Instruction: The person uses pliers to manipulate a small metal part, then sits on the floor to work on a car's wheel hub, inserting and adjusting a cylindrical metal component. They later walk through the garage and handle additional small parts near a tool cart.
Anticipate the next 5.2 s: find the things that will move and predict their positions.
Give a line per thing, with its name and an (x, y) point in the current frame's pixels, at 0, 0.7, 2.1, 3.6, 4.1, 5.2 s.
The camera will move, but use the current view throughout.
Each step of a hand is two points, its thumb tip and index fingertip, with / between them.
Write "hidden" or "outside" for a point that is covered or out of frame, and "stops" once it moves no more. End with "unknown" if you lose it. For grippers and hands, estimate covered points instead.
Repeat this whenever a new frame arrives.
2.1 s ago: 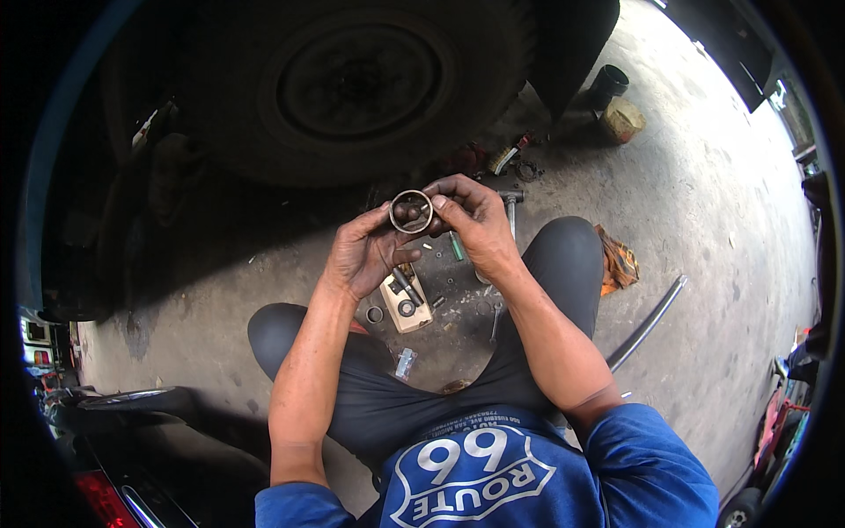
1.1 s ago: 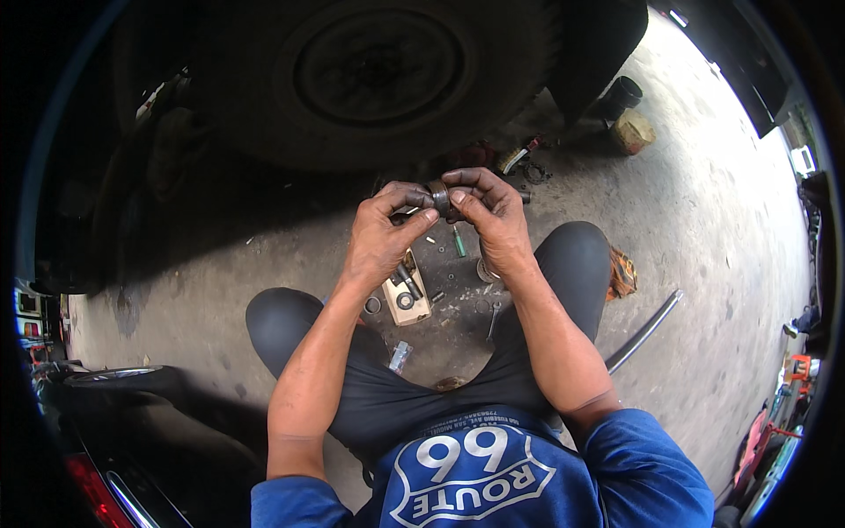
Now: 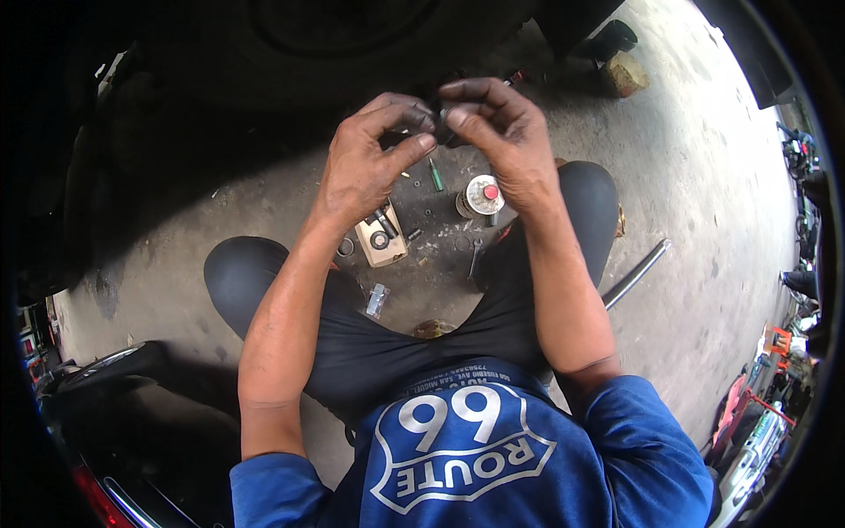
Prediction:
short cylindrical metal sleeve: (442, 121) (284, 65) (364, 111) (406, 112) stops
left hand: (422, 140)/(417, 123) (238, 77)/(274, 64) (348, 117)/(345, 83) (390, 112)/(394, 90) (421, 115)/(411, 86) (387, 99)/(393, 91)
right hand: (455, 106)/(450, 91) (469, 243)/(468, 243) (424, 232)/(433, 227) (432, 108)/(438, 98) (436, 102)/(445, 96) (430, 101)/(431, 100)

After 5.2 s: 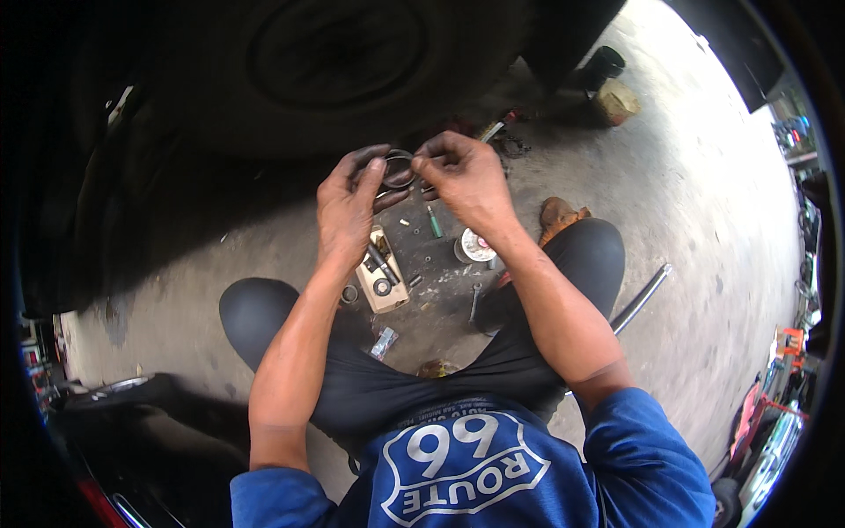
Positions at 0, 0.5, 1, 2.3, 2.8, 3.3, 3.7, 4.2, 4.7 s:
short cylindrical metal sleeve: (397, 172) (377, 181) (389, 179) (405, 184) (384, 168) (389, 157) stops
thin metal ring: (397, 169) (386, 175) (393, 177) (405, 182) (384, 167) (389, 153) stops
left hand: (376, 163)/(383, 153) (362, 165)/(368, 155) (379, 167)/(382, 163) (382, 175)/(389, 159) (356, 167)/(360, 148) (364, 166)/(376, 156) (372, 165)/(378, 156) (374, 169)/(377, 152) (376, 171)/(377, 150)
right hand: (416, 163)/(418, 161) (406, 171)/(407, 160) (411, 171)/(418, 162) (411, 154)/(405, 163) (405, 181)/(396, 151) (404, 161)/(407, 151) (409, 157)/(409, 150) (406, 166)/(402, 144) (408, 165)/(406, 150)

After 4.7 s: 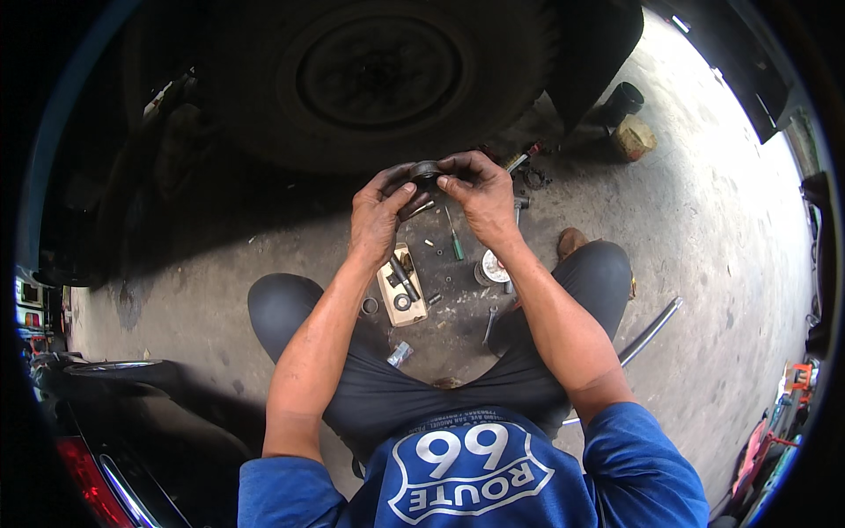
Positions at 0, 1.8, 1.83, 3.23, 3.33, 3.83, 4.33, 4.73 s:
short cylindrical metal sleeve: (425, 176) (400, 154) (399, 147) (385, 88) (386, 88) (387, 92) hidden hidden
thin metal ring: (425, 172) (400, 150) (399, 143) hidden hidden hidden hidden hidden
left hand: (412, 185)/(413, 167) (384, 164)/(382, 156) (384, 159)/(382, 152) (372, 91)/(368, 87) (372, 92)/(369, 86) (372, 93)/(364, 87) (373, 87)/(351, 78) (374, 93)/(359, 81)
right hand: (440, 183)/(440, 169) (414, 157)/(418, 151) (413, 152)/(416, 147) (395, 84)/(401, 75) (394, 84)/(400, 75) (396, 83)/(401, 74) (393, 83)/(400, 76) (420, 98)/(423, 85)

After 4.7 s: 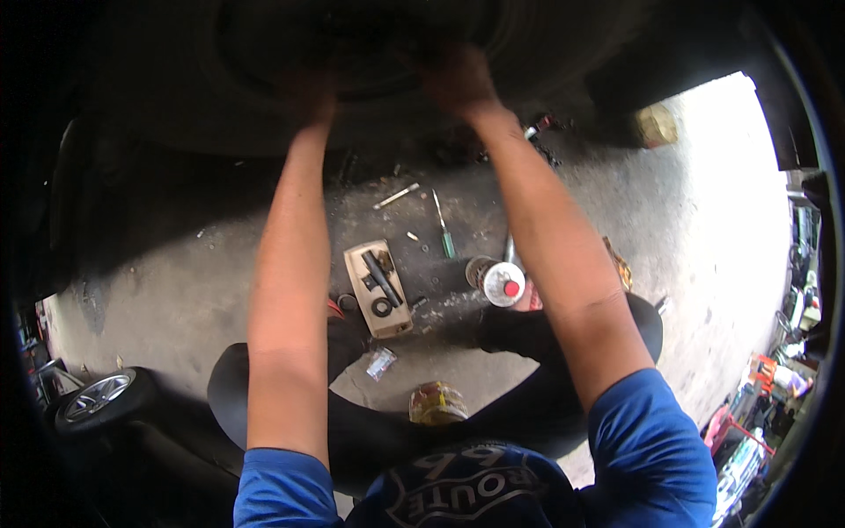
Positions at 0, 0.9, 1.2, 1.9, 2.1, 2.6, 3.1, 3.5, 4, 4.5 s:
steel hammer with metal handle: (510, 249) (519, 210) (543, 177) (335, 52) (325, 92) (292, 68) (348, 52) (332, 35) (333, 80) (338, 73)
left hand: (346, 48)/(322, 30) (356, 69)/(338, 45) (359, 63)/(346, 43) (328, 43)/(305, 32) (334, 48)/(311, 36) (329, 48)/(318, 37) (357, 38)/(314, 28) (345, 48)/(314, 36) (328, 53)/(312, 43) (331, 47)/(306, 37)
right hand: (416, 58)/(421, 38) (512, 224)/(523, 220) (537, 184)/(548, 171) (447, 65)/(441, 49) (440, 73)/(427, 54) (442, 58)/(430, 34) (460, 63)/(454, 42) (447, 49)/(443, 28) (433, 67)/(439, 46) (455, 65)/(449, 47)

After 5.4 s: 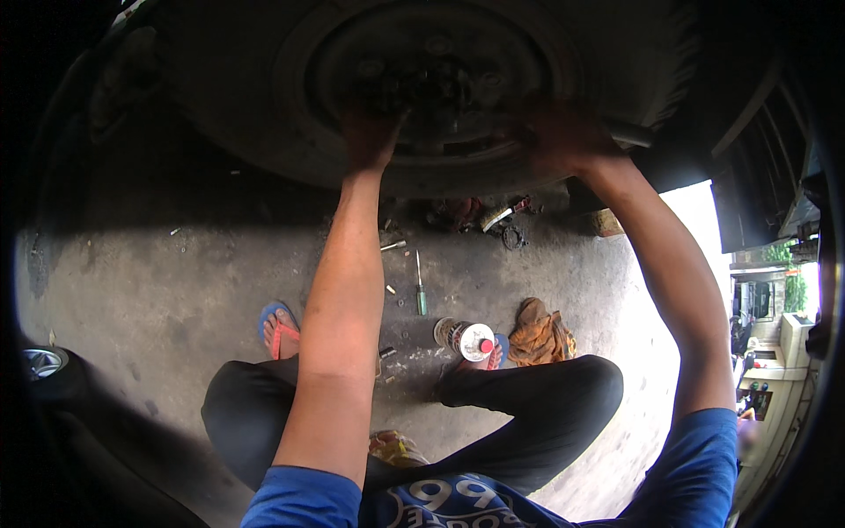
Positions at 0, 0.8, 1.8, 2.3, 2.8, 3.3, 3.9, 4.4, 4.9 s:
steel hammer with metal handle: (502, 127) (495, 156) (477, 156) (495, 140) (475, 124) (491, 125) (628, 318) (516, 459) hidden
left hand: (410, 105)/(388, 80) (402, 106)/(372, 76) (390, 104)/(377, 80) (393, 108)/(374, 83) (381, 108)/(372, 87) (387, 111)/(366, 87) (391, 149)/(380, 121) (386, 113)/(394, 77) (411, 109)/(403, 64)
right hand: (510, 137)/(504, 115) (508, 161)/(501, 137) (492, 159)/(497, 142) (508, 143)/(507, 118) (486, 138)/(489, 113) (503, 134)/(507, 109) (623, 327)/(632, 321) (514, 452)/(518, 454) (485, 456)/(487, 457)

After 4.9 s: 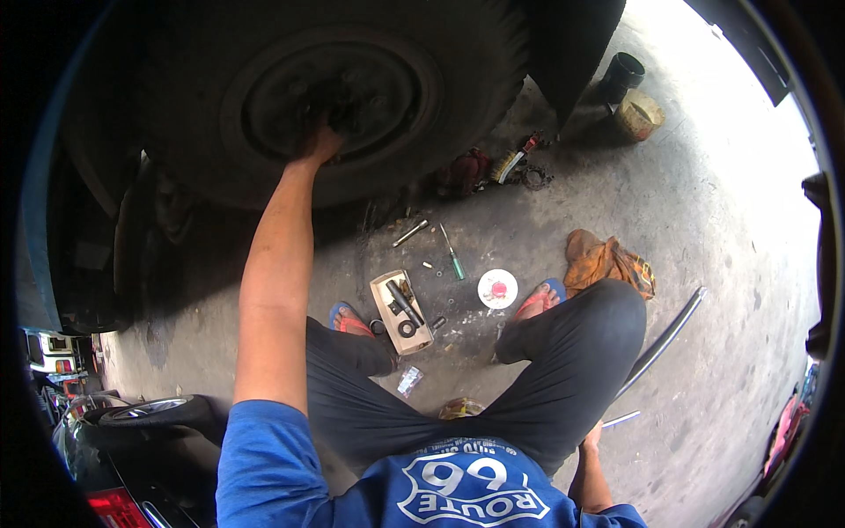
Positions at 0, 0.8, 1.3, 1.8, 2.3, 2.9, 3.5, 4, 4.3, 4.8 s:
steel hammer with metal handle: hidden hidden hidden hidden hidden (576, 449) (579, 453) (584, 437) (609, 390) (645, 453)
left hand: (350, 122)/(329, 95) (340, 144)/(333, 109) (343, 139)/(333, 104) (338, 130)/(329, 98) (363, 229)/(359, 213) (384, 225)/(372, 204) (390, 234)/(380, 218) (391, 207)/(381, 192) (409, 243)/(407, 221) (575, 205)/(553, 171)
right hand: (577, 418)/(581, 419) (575, 418)/(573, 420) (574, 418)/(572, 418) (573, 419)/(575, 418) (562, 422)/(565, 420) (569, 413)/(577, 400) (573, 411)/(581, 401) (604, 325)/(616, 316) (574, 393)/(580, 392) outside

